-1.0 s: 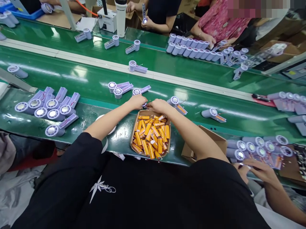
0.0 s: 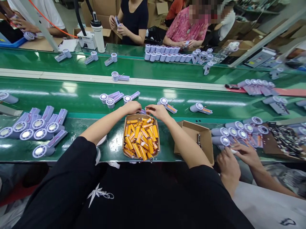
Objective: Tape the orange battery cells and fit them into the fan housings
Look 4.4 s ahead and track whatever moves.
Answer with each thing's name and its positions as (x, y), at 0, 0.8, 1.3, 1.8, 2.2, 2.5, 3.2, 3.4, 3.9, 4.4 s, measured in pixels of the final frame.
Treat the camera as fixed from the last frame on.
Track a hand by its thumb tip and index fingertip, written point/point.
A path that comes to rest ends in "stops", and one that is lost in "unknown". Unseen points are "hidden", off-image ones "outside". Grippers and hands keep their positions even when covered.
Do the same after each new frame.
white tape roll: (101, 139) (101, 139) (95, 129) (103, 129) (110, 129) (108, 129) (109, 125) (111, 129) (97, 135) (96, 136)
lavender fan housing: (142, 111) (143, 106) (160, 108) stops
lavender fan housing: (109, 97) (109, 97) (109, 97) (109, 97) (109, 97) (109, 97) (109, 97) (109, 97) (109, 97) (127, 99)
orange battery cell: (148, 111) (155, 112) (165, 113) stops
orange battery cell: hidden hidden hidden hidden (123, 125) (97, 138) (75, 157) (98, 143) (165, 136) (168, 158)
left hand: (140, 111)/(140, 112) (111, 124)/(112, 120) (96, 141)/(97, 135) unknown
right hand: (147, 110)/(144, 108) (148, 111)/(146, 110) (131, 127)/(131, 125) (129, 130)/(126, 129) (136, 120)/(133, 120) (132, 125)/(130, 117) (120, 127)/(120, 120) (127, 119)/(131, 112) (165, 131)/(174, 121) (159, 143)/(166, 133)

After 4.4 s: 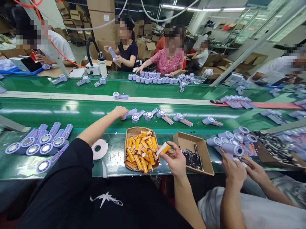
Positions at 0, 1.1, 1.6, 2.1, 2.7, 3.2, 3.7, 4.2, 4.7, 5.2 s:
white tape roll: (99, 149) (99, 149) (99, 149) (98, 148) (110, 144) (116, 139) (107, 151) (103, 150) stops
lavender fan housing: (129, 114) (119, 121) (135, 118) stops
lavender fan housing: (151, 114) (151, 114) (151, 114) (151, 114) (151, 114) (151, 114) (151, 114) (151, 114) (186, 106) (106, 114)
orange battery cell: (164, 149) (123, 120) (137, 121) stops
orange battery cell: hidden hidden hidden hidden (119, 144) (125, 137) (168, 128) (176, 138) (172, 136) (161, 145)
left hand: (122, 118)/(126, 115) (119, 117)/(119, 116) (117, 127)/(118, 122) (93, 161)/(96, 152) (104, 154)/(112, 149) (110, 151)/(118, 146) (112, 161)/(112, 154) (157, 124)/(157, 118) (172, 121)/(173, 114) (109, 125)/(105, 115)
right hand: (159, 152)/(165, 143) (121, 123)/(120, 120) (127, 134)/(132, 133) (129, 140)/(131, 141) (121, 146)/(124, 136) (127, 142)/(129, 130) (166, 131)/(172, 126) (159, 144)/(162, 141) (157, 145)/(159, 141) (157, 145)/(161, 140)

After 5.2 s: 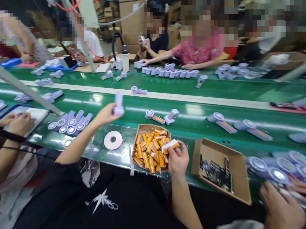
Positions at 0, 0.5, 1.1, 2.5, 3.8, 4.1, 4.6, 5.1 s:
white tape roll: (113, 140) (113, 140) (113, 140) (113, 140) (103, 139) (110, 135) (114, 137) (123, 138)
lavender fan housing: (118, 105) (115, 113) (116, 113) (144, 118) stops
lavender fan housing: (171, 116) (171, 116) (171, 116) (172, 122) hidden hidden (100, 138) (100, 138)
orange battery cell: (171, 146) (153, 135) (118, 107) (149, 116) stops
left hand: (122, 117)/(121, 107) (118, 117)/(122, 116) (124, 111)/(125, 112) (123, 122)/(123, 116) (102, 148)/(105, 142) (107, 144)/(112, 139) (116, 147)/(114, 139) (124, 150)/(126, 139)
right hand: (170, 146)/(177, 142) (157, 139)/(167, 133) (126, 113)/(125, 107) (165, 122)/(168, 117) (115, 152)/(120, 155) (124, 157)/(127, 161) (139, 153)/(140, 150) unknown

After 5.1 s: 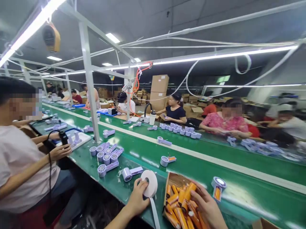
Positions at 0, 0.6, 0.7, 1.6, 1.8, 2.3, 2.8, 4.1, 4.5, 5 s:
white tape roll: (149, 183) (166, 183) (168, 184) (162, 178) (162, 177) (159, 178) (148, 205) (148, 207) stops
lavender fan housing: (131, 172) (131, 172) (131, 172) (131, 172) (131, 172) (131, 172) (131, 172) (128, 148) (155, 159) (157, 161)
orange battery cell: hidden (198, 187) (200, 186) (196, 179) (192, 179) (177, 176) (208, 199) hidden (179, 178) (160, 157)
left hand: (148, 202)/(151, 187) (156, 191)/(166, 187) (158, 191)/(168, 187) (153, 184)/(163, 182) (153, 184)/(164, 182) (153, 189)/(163, 185) (145, 205)/(148, 197) (127, 157)/(128, 153) (148, 159)/(150, 160) (156, 156)/(156, 159)

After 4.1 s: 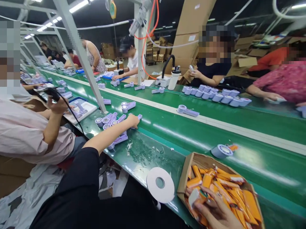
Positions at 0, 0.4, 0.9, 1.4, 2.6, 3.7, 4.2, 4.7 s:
white tape roll: (160, 184) (160, 184) (160, 184) (160, 184) (158, 181) (156, 156) (157, 159) (169, 175)
lavender fan housing: (136, 120) (171, 131) (172, 134) (177, 135) (182, 136) (232, 155) stops
orange battery cell: hidden (221, 178) (178, 131) (183, 132) (188, 142) (219, 156) stops
left hand: (135, 129)/(136, 124) (160, 131)/(163, 132) (171, 128)/(170, 130) (176, 130)/(174, 133) (149, 191)/(158, 184) (147, 165)/(154, 160) (148, 168)/(156, 163) (158, 182)/(171, 182)

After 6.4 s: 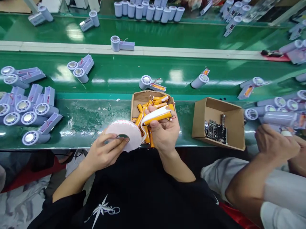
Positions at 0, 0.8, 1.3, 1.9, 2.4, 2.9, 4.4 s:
white tape roll: (123, 135) (101, 122) (100, 124) (100, 124) (100, 124) (100, 124) (106, 122)
lavender fan housing: (83, 72) (83, 72) (87, 70) (106, 83) (112, 85) (117, 85) (131, 84)
orange battery cell: (157, 116) (174, 115) (167, 116) (156, 95) (121, 78) (121, 86) (138, 88)
left hand: (119, 144)/(129, 141) (102, 126)/(102, 117) (101, 79)/(99, 75) (109, 88)/(110, 87) (114, 82)/(112, 82) (118, 80)/(119, 80) (114, 135)/(108, 130)
right hand: (148, 123)/(157, 111) (168, 119)/(180, 109) (164, 120)/(173, 111) (152, 102)/(159, 90) (119, 85)/(115, 76) (121, 91)/(119, 87) (145, 122)/(141, 119)

